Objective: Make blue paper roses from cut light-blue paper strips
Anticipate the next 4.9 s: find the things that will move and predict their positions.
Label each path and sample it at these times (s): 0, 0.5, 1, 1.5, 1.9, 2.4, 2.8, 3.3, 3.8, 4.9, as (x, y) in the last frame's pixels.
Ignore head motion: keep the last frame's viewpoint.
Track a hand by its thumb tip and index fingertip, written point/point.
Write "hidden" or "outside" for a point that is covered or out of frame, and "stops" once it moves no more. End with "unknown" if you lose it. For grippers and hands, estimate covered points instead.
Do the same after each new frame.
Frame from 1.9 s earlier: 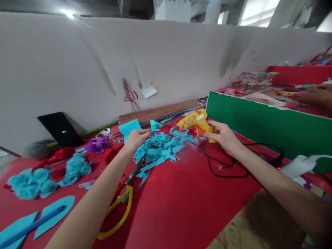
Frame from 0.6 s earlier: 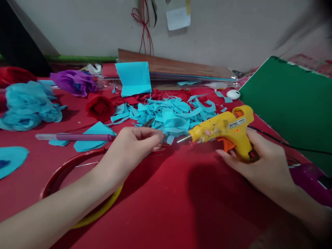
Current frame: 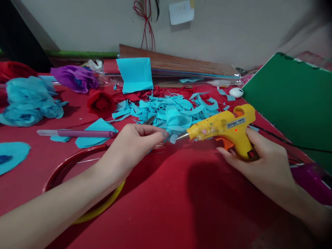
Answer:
yellow hot glue gun: (227, 128) (231, 129) (232, 127) (233, 127) (235, 126) (233, 128) (240, 126) (236, 127) (234, 125) (236, 124)
right hand: (218, 147)/(231, 144) (221, 146)/(236, 145) (221, 146)/(245, 151) (224, 143)/(251, 152) (221, 144)/(245, 149) (220, 146)/(248, 152) (223, 144)/(246, 143) (220, 145)/(241, 141) (221, 142)/(243, 143) (221, 142)/(244, 144)

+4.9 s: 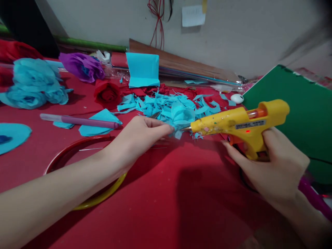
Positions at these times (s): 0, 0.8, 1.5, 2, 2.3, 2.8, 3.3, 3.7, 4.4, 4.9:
yellow hot glue gun: (241, 124) (246, 125) (242, 127) (268, 113) (251, 108) (268, 113) (305, 125) stops
light-blue paper rose: (181, 116) (181, 115) (181, 115) (185, 117) (186, 117) (219, 138) (233, 163) (228, 159) (238, 157) (253, 163)
left hand: (175, 130)/(174, 137) (175, 129)/(174, 138) (177, 131)/(174, 135) (176, 127)/(174, 133) (180, 125)/(177, 132) (202, 150)/(203, 160) (211, 168)/(199, 179) (202, 165)/(193, 175) (199, 169)/(208, 159) (217, 163)/(216, 169)
right hand: (225, 141)/(247, 143) (225, 141)/(249, 143) (225, 141)/(247, 141) (239, 133)/(269, 137) (238, 121)/(252, 116) (284, 129)/(267, 112) (244, 162)/(218, 162) (228, 159)/(211, 161) (239, 156)/(227, 157) (253, 161)/(237, 157)

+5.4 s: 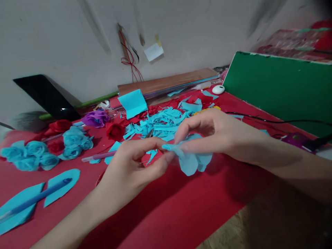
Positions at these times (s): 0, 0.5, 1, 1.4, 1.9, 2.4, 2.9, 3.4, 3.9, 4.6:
light-blue paper rose: (192, 154) (185, 155) (186, 153) (188, 155) (190, 156) (190, 157) (189, 154) (186, 147) (187, 141) (180, 136)
left hand: (170, 154)/(169, 159) (164, 152)/(166, 157) (166, 153)/(168, 157) (166, 151)/(167, 160) (167, 151)/(159, 170) (166, 149)/(157, 170) (162, 147)/(160, 162) (165, 147)/(158, 161) (147, 135)/(157, 150) (163, 148)/(165, 145)
right hand: (179, 148)/(179, 153) (177, 149)/(169, 152) (174, 150)/(173, 147) (176, 152)/(175, 149) (180, 155)/(176, 152) (180, 156)/(177, 153) (178, 156)/(175, 153) (177, 156)/(171, 142) (179, 147)/(173, 135) (175, 143)/(172, 131)

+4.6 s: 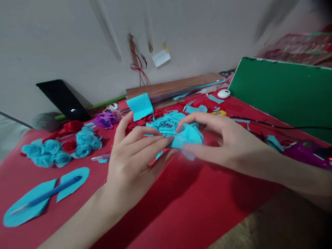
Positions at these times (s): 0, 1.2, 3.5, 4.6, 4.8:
light-blue paper rose: (187, 140) (187, 157) (184, 148) (195, 170) (197, 172)
right hand: (183, 146)/(180, 135) (179, 163)/(174, 148) (179, 177)/(181, 167) (190, 155)/(180, 148) (191, 152)/(184, 148)

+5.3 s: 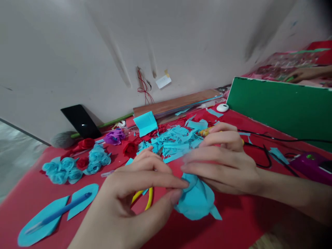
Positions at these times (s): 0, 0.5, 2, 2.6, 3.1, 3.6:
light-blue paper rose: (197, 198) (193, 197) (194, 148) (211, 159) (203, 152) (192, 147)
left hand: (177, 191)/(199, 187) (174, 183)/(184, 184) (179, 168)/(191, 177) (183, 179)/(187, 174) (185, 171)/(188, 178) (178, 159)/(181, 168)
right hand: (191, 172)/(184, 171) (189, 177)/(182, 177) (184, 173)/(190, 172) (190, 178)/(196, 178) (190, 175)/(194, 177) (185, 157)/(188, 164)

